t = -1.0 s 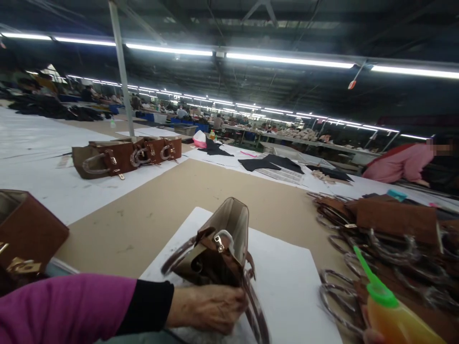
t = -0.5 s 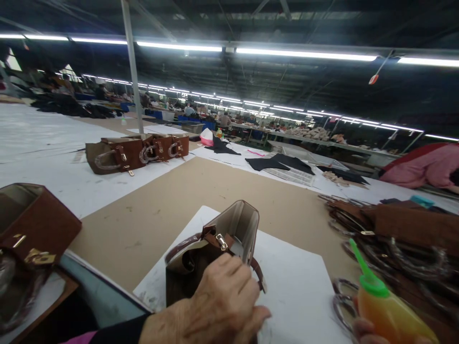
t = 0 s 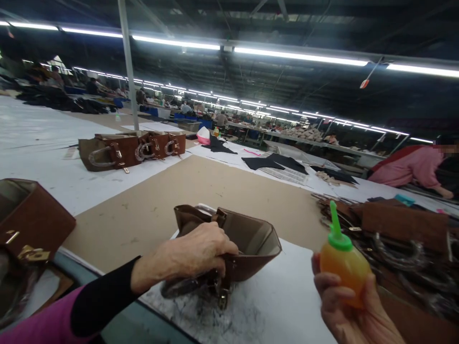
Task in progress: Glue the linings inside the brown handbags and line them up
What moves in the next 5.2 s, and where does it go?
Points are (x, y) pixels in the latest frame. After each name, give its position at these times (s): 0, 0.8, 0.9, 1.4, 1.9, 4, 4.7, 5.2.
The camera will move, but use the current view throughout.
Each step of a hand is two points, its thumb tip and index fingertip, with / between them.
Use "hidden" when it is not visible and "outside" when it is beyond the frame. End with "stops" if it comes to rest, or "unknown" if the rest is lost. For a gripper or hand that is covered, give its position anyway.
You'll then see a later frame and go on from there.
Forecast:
glue squeeze bottle with green nozzle: (344, 269) (280, 215) (276, 215) (269, 211) (267, 214) (310, 277) (300, 261) (299, 262)
brown handbag with tan lining: (226, 250) (228, 249) (228, 250) (229, 245) (229, 248) (196, 268) stops
left hand: (227, 272)/(222, 269) (233, 235)/(223, 226) (239, 232)/(227, 222) (225, 221)/(227, 219) (240, 219)/(228, 214) (225, 238)/(229, 228) (232, 239)/(229, 225) (226, 240)/(228, 228)
right hand: (361, 285)/(328, 261) (290, 209)/(279, 208) (285, 207)/(276, 206) (280, 206)/(274, 205) (276, 207)/(270, 207) (315, 280)/(322, 263) (297, 268)/(311, 248) (297, 270)/(307, 251)

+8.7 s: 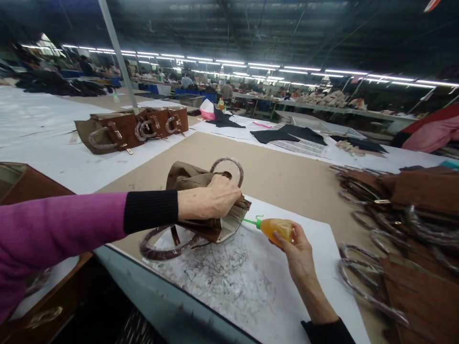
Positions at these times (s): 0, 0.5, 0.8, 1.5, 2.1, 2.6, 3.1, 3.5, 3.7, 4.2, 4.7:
glue squeeze bottle with green nozzle: (277, 231) (274, 236) (274, 240) (271, 248) (267, 260) (266, 273) (266, 279) (267, 267) (268, 277) (266, 283) (263, 284)
brown handbag with tan lining: (204, 205) (202, 213) (199, 216) (197, 220) stops
left hand: (226, 200)/(229, 203) (227, 206)/(226, 209) (225, 209)/(223, 211) (222, 214)/(221, 215) (223, 215)/(220, 213) (224, 214)/(221, 215) (224, 215)/(220, 216) stops
right hand: (276, 230)/(283, 223) (272, 235)/(279, 226) (273, 238)/(278, 231) (272, 245)/(274, 239) (269, 258)/(270, 248) (268, 269)/(269, 258) (268, 275)/(270, 264) (266, 268)/(275, 258) (270, 272)/(272, 263) (269, 274)/(263, 267) (266, 274)/(260, 268)

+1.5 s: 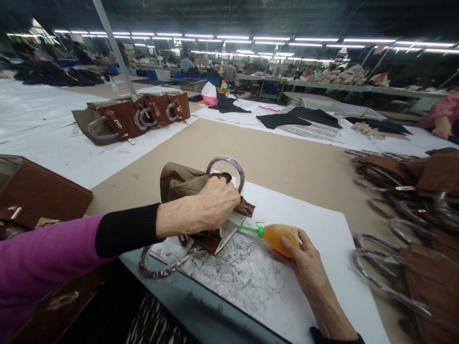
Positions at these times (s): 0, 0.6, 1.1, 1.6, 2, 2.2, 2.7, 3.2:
glue squeeze bottle with green nozzle: (281, 239) (278, 251) (277, 265) (277, 272) (277, 259) (279, 270) (276, 275) (273, 276)
right hand: (283, 236)/(284, 229) (280, 250)/(280, 239) (280, 262)/(279, 250) (279, 269)/(280, 256) (277, 261)/(285, 249) (281, 265)/(283, 254) (280, 267)/(272, 258) (278, 267)/(269, 259)

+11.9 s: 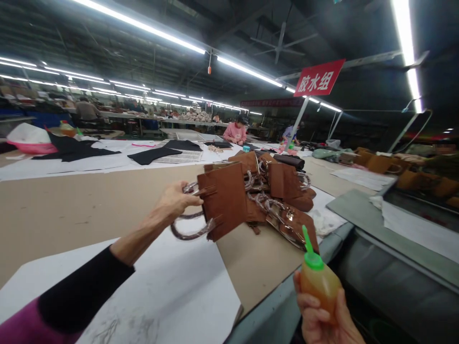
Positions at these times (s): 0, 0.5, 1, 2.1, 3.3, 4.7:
glue squeeze bottle with green nozzle: (321, 288) (229, 237) (166, 188) (156, 196) (96, 219) (112, 223)
brown handbag with tan lining: (222, 199) (142, 253) (108, 262) (107, 277) (19, 318) (59, 300)
left hand: (202, 203)/(193, 198) (108, 256)/(110, 266) (62, 267)/(61, 283) (117, 281)/(132, 274) outside (30, 252)/(36, 263)
right hand: (327, 291)/(305, 272) (234, 244)/(225, 231) (169, 179)/(168, 181) (154, 187)/(159, 189) (87, 208)/(106, 205) (109, 209)/(118, 209)

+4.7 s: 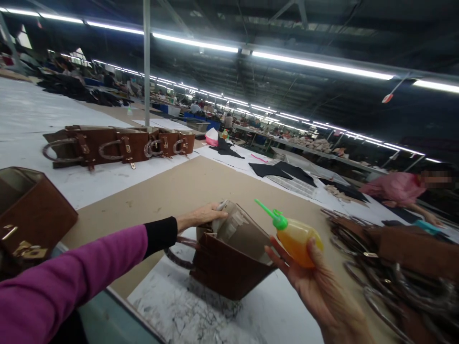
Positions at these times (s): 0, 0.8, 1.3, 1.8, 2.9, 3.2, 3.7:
glue squeeze bottle with green nozzle: (298, 242) (338, 315) (323, 298) (320, 299) (308, 304) (302, 317) outside
brown handbag with tan lining: (229, 253) (203, 289) (203, 291) (201, 289) (202, 286) (202, 283) (204, 281)
left hand: (230, 213)/(224, 218) (238, 249)/(241, 245) (239, 252)/(241, 248) stops
right hand: (312, 234)/(297, 229) (341, 319)/(347, 291) (322, 303)/(333, 282) (317, 305)/(328, 283) (310, 306)/(315, 287) (304, 323)/(308, 297) outside/(296, 327)

